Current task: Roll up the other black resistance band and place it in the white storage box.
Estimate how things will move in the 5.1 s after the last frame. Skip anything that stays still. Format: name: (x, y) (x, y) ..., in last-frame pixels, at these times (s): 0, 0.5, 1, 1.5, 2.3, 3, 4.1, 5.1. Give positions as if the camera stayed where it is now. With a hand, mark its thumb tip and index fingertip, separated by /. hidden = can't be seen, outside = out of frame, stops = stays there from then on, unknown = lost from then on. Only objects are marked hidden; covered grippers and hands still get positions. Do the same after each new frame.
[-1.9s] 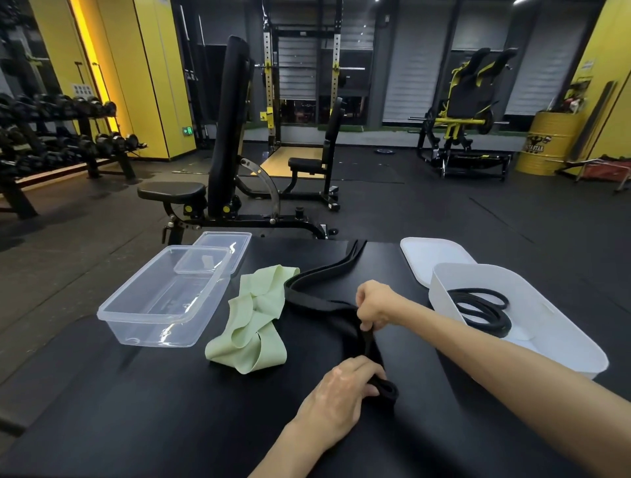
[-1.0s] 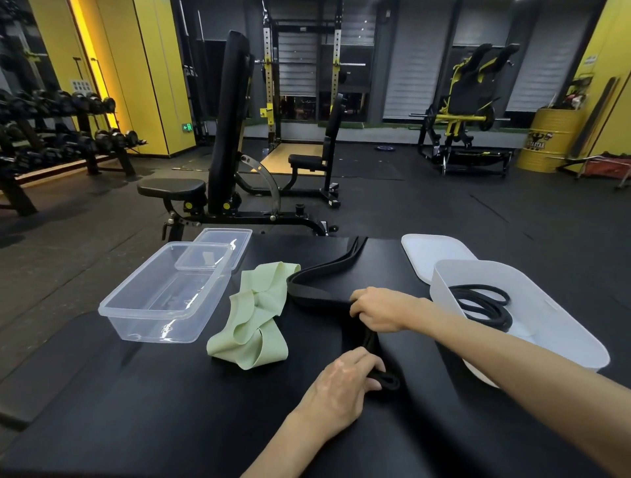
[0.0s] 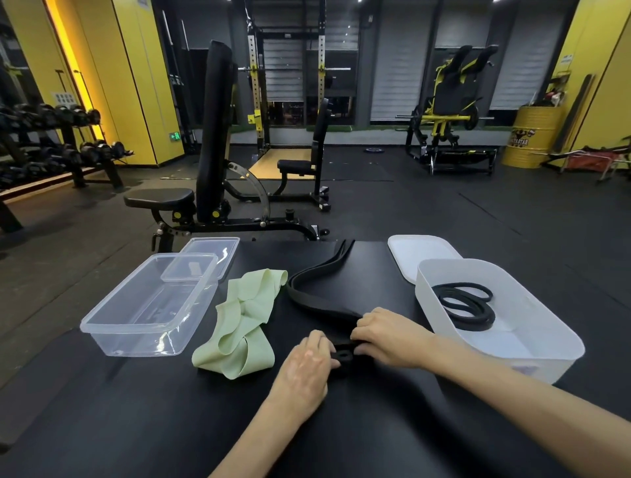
wide black resistance band: (344, 352) (343, 357) (338, 357) (338, 357) (338, 355) (340, 356) (336, 362) (332, 362)
left hand: (337, 379)/(334, 365) (340, 363)/(335, 351) (343, 367)/(327, 347) (349, 364)/(335, 347) (349, 354)/(328, 351) (345, 372)/(328, 351) (363, 375)/(324, 354) (351, 384)/(339, 348)
right hand: (354, 348)/(364, 346) (348, 362)/(365, 368) (348, 356)/(366, 367) (369, 364)/(362, 351) (356, 362)/(362, 374) (354, 372)/(354, 370) (364, 379)/(347, 358) (335, 368)/(337, 355)

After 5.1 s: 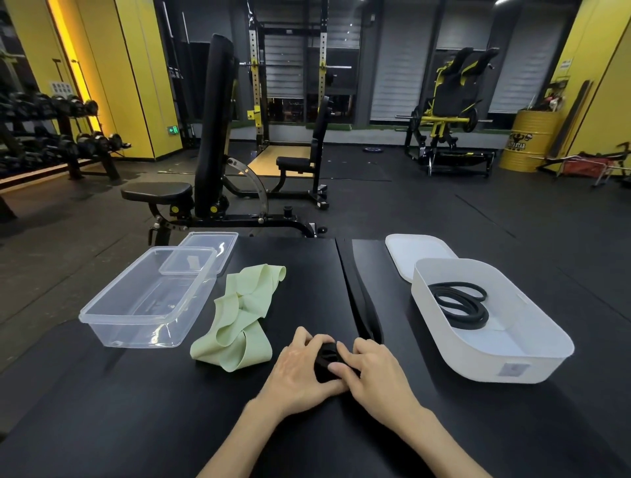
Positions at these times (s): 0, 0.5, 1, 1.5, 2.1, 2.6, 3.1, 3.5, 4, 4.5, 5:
left hand: (346, 379)/(336, 343) (342, 368)/(333, 337) (348, 370)/(327, 348) (336, 381)/(329, 349) (357, 398)/(344, 347) (343, 379)/(320, 349) (347, 376)/(317, 347) (346, 379)/(329, 330) (347, 394)/(338, 341) (355, 391)/(319, 349) (344, 388)/(334, 349)
right hand: (331, 362)/(333, 350) (369, 365)/(353, 342) (357, 372)/(353, 366) (368, 380)/(350, 353) (366, 401)/(353, 362) (362, 373)/(361, 371) (352, 378)/(353, 366) (327, 367)/(346, 378) (354, 381)/(344, 356) (351, 376)/(342, 365) (370, 387)/(344, 354)

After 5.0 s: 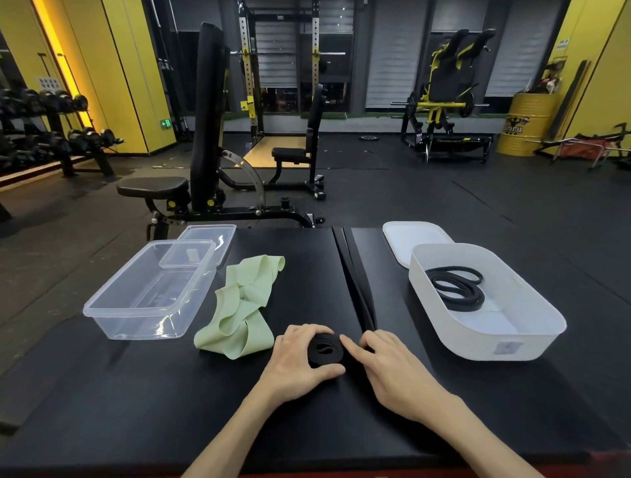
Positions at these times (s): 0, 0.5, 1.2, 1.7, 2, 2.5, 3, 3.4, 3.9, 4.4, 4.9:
wide black resistance band: (326, 350) (328, 348) (330, 348) (330, 352) (331, 350) (332, 354) (335, 355) (334, 359) (337, 356) stops
left hand: (345, 370)/(334, 334) (351, 360)/(327, 330) (354, 366)/(331, 334) (341, 374)/(338, 327) (355, 378)/(336, 331) (341, 378)/(346, 329) (363, 379)/(331, 334) (350, 377)/(347, 331) (362, 376)/(335, 335) (353, 375)/(342, 325) (354, 370)/(346, 324)
right hand: (371, 369)/(345, 338) (356, 366)/(341, 343) (355, 366)/(351, 345) (372, 365)/(346, 333) (356, 359)/(351, 344) (374, 363)/(348, 339) (357, 371)/(347, 346) (370, 360)/(347, 336) (360, 360)/(352, 349) (373, 367)/(350, 337) (375, 354)/(355, 333)

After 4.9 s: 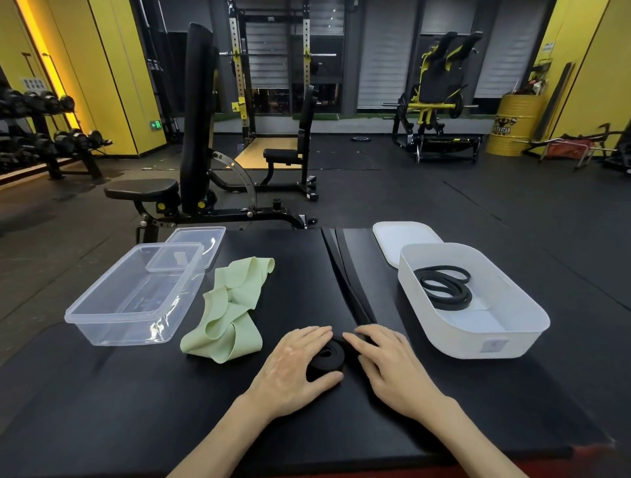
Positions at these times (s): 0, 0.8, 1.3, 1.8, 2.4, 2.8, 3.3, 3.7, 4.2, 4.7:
left hand: (342, 371)/(334, 325) (348, 372)/(328, 332) (336, 371)/(330, 328) (337, 373)/(341, 330) (345, 371)/(335, 324) (342, 372)/(329, 324) (346, 374)/(327, 328) (337, 375)/(327, 332) (347, 378)/(315, 336) (347, 369)/(336, 321)
right hand: (363, 355)/(343, 334) (352, 360)/(346, 349) (344, 365)/(341, 345) (366, 361)/(344, 339) (348, 365)/(345, 343) (364, 367)/(349, 338) (349, 363)/(349, 350) (371, 374)/(348, 342) (362, 379)/(348, 344) (370, 359)/(351, 334)

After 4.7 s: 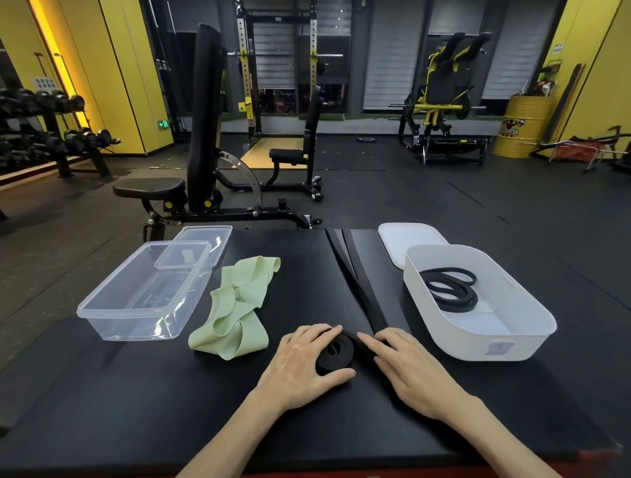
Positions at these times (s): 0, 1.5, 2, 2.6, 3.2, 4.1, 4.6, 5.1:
left hand: (353, 369)/(341, 320) (340, 371)/(334, 318) (351, 373)/(333, 319) (348, 374)/(336, 324) (353, 374)/(325, 330) (342, 379)/(340, 322) (352, 377)/(336, 324) (323, 389)/(339, 330)
right hand: (375, 359)/(357, 334) (364, 368)/(347, 340) (361, 365)/(353, 347) (370, 367)/(350, 347) (362, 369)/(348, 352) (373, 365)/(349, 345) (364, 371)/(351, 348) (377, 367)/(349, 345)

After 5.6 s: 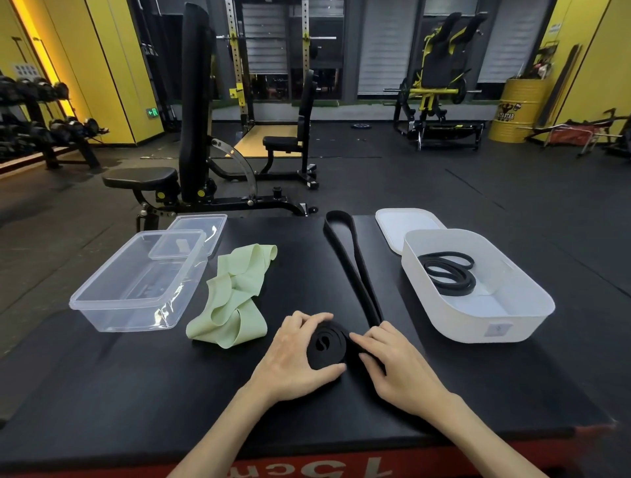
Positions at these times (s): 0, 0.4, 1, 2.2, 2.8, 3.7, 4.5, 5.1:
left hand: (345, 367)/(334, 313) (341, 377)/(341, 318) (350, 368)/(336, 316) (343, 381)/(343, 321) (355, 366)/(335, 311) (351, 354)/(328, 304) (342, 365)/(331, 303) (352, 359)/(326, 307)
right hand: (364, 357)/(349, 336) (374, 350)/(347, 333) (359, 354)/(349, 338) (368, 354)/(349, 335) (368, 352)/(350, 333) (363, 341)/(348, 323) (366, 347)/(352, 328) (366, 347)/(352, 329)

